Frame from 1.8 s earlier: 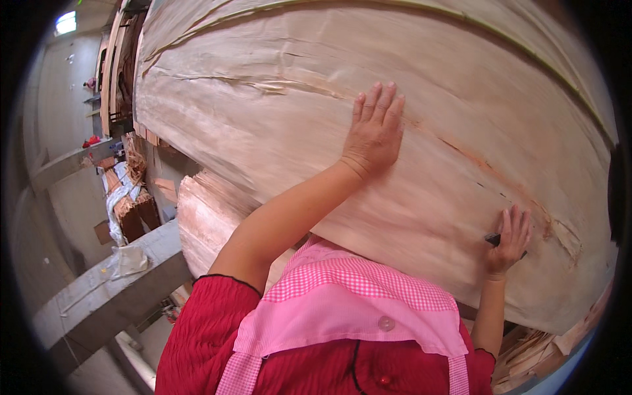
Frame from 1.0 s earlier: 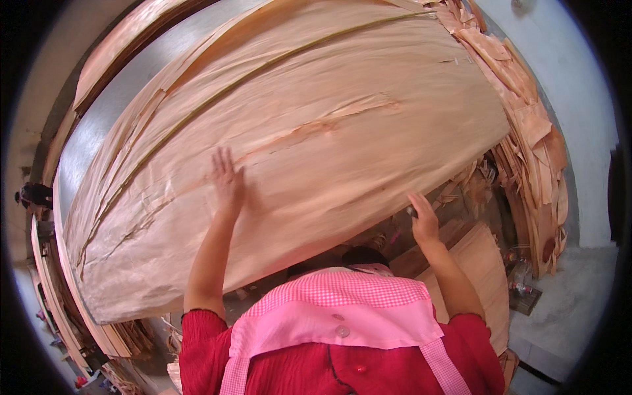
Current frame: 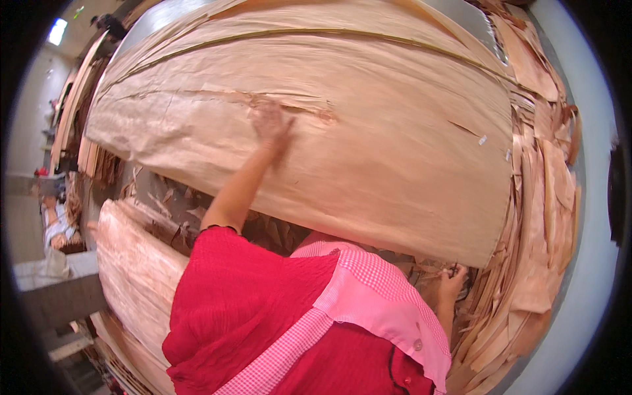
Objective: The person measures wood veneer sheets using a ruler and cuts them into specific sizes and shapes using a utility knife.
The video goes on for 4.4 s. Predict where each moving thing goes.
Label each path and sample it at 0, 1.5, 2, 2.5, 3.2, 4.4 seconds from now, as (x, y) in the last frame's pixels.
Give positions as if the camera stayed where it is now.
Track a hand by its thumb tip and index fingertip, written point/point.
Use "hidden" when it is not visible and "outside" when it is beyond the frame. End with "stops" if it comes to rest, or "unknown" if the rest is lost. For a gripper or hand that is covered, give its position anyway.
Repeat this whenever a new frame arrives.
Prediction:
black utility knife: (454, 272) (542, 212) (533, 127) (525, 87) (522, 72) (492, 60)
white tape strip: hidden hidden (454, 100) (523, 92) (525, 83) (492, 94)
left hand: (293, 120)/(277, 100) (526, 163)/(522, 148) (462, 108)/(453, 106) (532, 128)/(527, 123) (521, 84)/(518, 84) (498, 135)/(498, 137)
right hand: (446, 270)/(454, 265) (539, 211)/(535, 207) (532, 130)/(526, 128) (525, 92)/(521, 93) (522, 76)/(517, 71) (487, 59)/(483, 55)

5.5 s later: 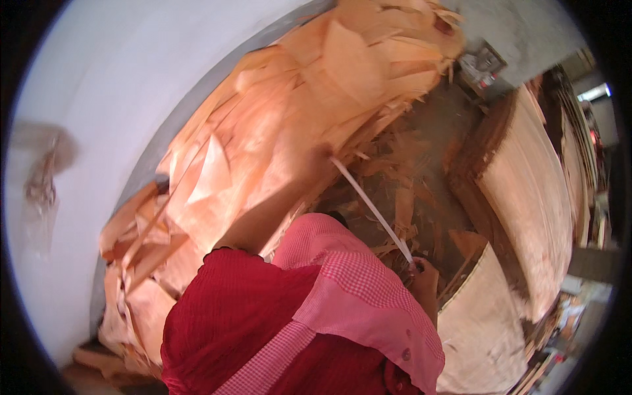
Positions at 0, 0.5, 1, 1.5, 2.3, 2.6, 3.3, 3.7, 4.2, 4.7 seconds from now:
black utility knife: (418, 268) (384, 228) (337, 163) (400, 170) (465, 188) (466, 155) (498, 177) (514, 210) (526, 262) (542, 297)
white tape strip: (373, 209) (300, 216) (328, 192) (357, 166) (454, 188) (446, 146) (482, 160) (517, 204) (528, 250) (543, 296)
orange veneer offcut: hidden hidden hidden hidden (343, 94) (351, 67) (501, 13) (552, 94) (571, 165) (578, 224)
left hand: (329, 160)/(331, 158) (340, 228)/(344, 226) (296, 169)/(298, 163) (326, 166)/(320, 153) (321, 80)/(307, 86) (341, 42)/(339, 39) outside (550, 75)/(546, 59) (581, 170)/(583, 159) (590, 233)/(595, 225)
right hand: (413, 266)/(412, 261) (369, 225)/(365, 210) (328, 172)/(326, 172) (388, 158)/(387, 162) (462, 177)/(460, 178) (463, 143)/(460, 145) (499, 168)/(497, 170) (520, 206)/(518, 203) (529, 265)/(527, 263) (543, 300)/(542, 298)

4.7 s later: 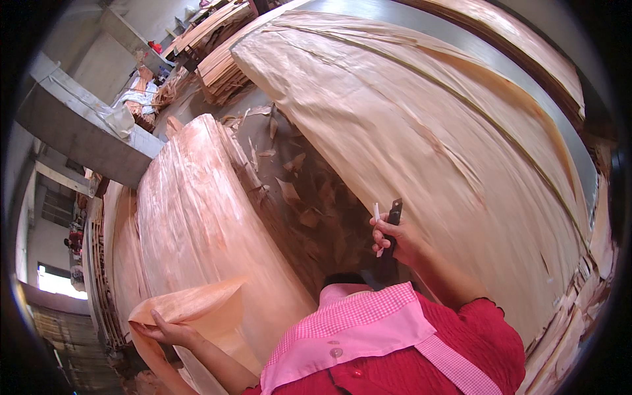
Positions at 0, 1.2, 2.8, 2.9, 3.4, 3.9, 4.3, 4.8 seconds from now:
black utility knife: (390, 235) (311, 105) (318, 59) (320, 60) (314, 61) (333, 87) (335, 78) (345, 81)
white tape strip: (378, 232) (310, 102) (296, 82) (297, 83) (289, 88) (314, 96) (317, 93) (327, 106)
orange veneer offcut: (183, 314) (259, 14) (314, 27) stops
left hand: (151, 312)/(133, 318) (289, 11)/(296, 10) (303, 63)/(309, 55) (303, 63)/(309, 55) (304, 65)/(311, 59) (324, 77)/(331, 65) (323, 77)/(330, 64) (323, 78)/(332, 70)
right hand: (381, 220)/(374, 222) (312, 98)/(316, 100) (313, 59)/(313, 64) (314, 60)/(313, 66) (314, 64)/(314, 67) (334, 80)/(333, 85) (331, 70)/(330, 74) (340, 82)/(342, 86)

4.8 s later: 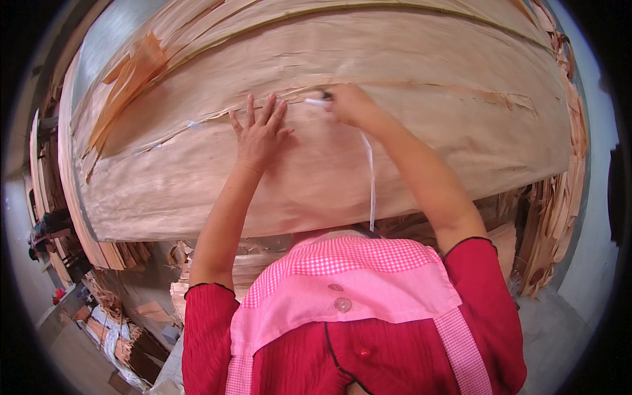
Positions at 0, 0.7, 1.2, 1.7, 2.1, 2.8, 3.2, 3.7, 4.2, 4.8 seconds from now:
black utility knife: (328, 98) (435, 118) (477, 125) (482, 97) (507, 119) (438, 139) (260, 107) (267, 114) (288, 108) (364, 124)
white tape strip: (370, 163) (423, 165) (452, 156) (469, 146) (456, 144) (426, 142) (277, 144) (284, 145) (301, 140) (358, 150)
left hand: (289, 128)/(283, 102) (379, 98)/(382, 75) (416, 98)/(419, 81) (464, 109)/(464, 89) (323, 136)/(301, 118) (249, 134)/(233, 113) (249, 134)/(234, 112) (250, 134)/(234, 110) (250, 132)/(240, 110) (177, 91)/(151, 75)
right hand: (325, 107)/(332, 110) (417, 98)/(415, 103) (465, 107)/(463, 112) (480, 98)/(480, 98) (507, 121)/(501, 118) (430, 144)/(436, 144) (242, 109)/(248, 115) (244, 114)/(251, 119) (263, 107)/(269, 110) (344, 121)/(347, 121)

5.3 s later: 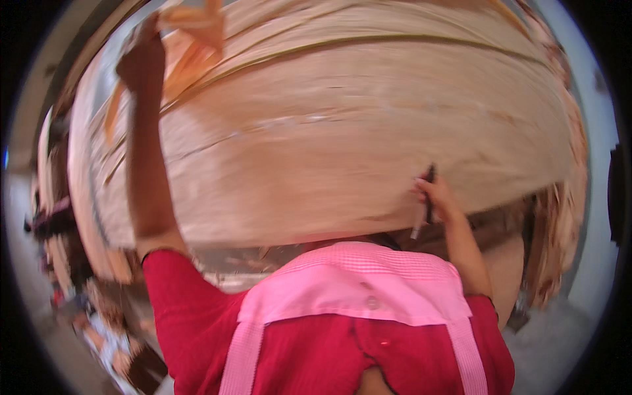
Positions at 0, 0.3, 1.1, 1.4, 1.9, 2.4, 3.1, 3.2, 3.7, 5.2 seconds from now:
black utility knife: (430, 194) (472, 207) (543, 163) (536, 144) (521, 124) (533, 128) (549, 124) (547, 122) (527, 135) (545, 138)
white tape strip: (419, 212) (469, 219) (540, 168) (537, 157) (531, 134) (542, 136) (544, 136) (544, 135) (551, 139) (551, 139)
orange veneer offcut: (190, 47) (346, 36) (346, 65) (352, 73) (352, 73) (352, 73) (352, 73) (352, 73) (384, 65) (451, 124)
left hand: (152, 32)/(155, 19) outside (387, 53)/(368, 55) (495, 129)/(493, 105) (513, 130)/(507, 112) (517, 127)/(514, 110) (449, 133)/(441, 115) (428, 101)/(398, 93) (429, 12)/(424, 4) (422, 164)/(420, 154)
right hand: (418, 179)/(417, 179) (466, 193)/(462, 192) (536, 152)/(535, 153) (529, 136)/(528, 138) (514, 118)/(513, 121) (526, 122)/(524, 124) (545, 123)/(544, 122) (543, 123)/(540, 120) (521, 139)/(516, 131) (540, 126)/(535, 122)

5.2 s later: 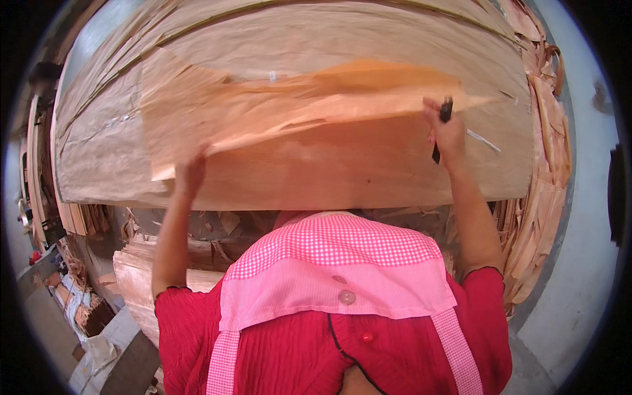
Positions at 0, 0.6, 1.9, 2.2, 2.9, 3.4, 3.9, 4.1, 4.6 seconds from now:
black utility knife: (441, 129) (406, 161) (247, 98) (333, 111) (439, 100) (261, 78) (285, 84) (299, 83) (351, 79)
orange veneer offcut: (306, 107) (288, 100) (291, 124) stops
left hand: (204, 152)/(205, 143) (169, 141)/(179, 129) (237, 98)/(231, 85) (247, 95)/(233, 82) (289, 92)/(263, 83) (298, 90)/(265, 89) (292, 93)/(263, 88) (286, 97)/(260, 91) (311, 101)/(306, 79)
right hand: (426, 108)/(425, 103) (394, 140)/(394, 134) (256, 110)/(252, 91) (342, 116)/(321, 99) (450, 100)/(433, 93) (278, 80)/(258, 76) (292, 84)/(288, 77) (287, 85)/(281, 78) (347, 79)/(338, 75)

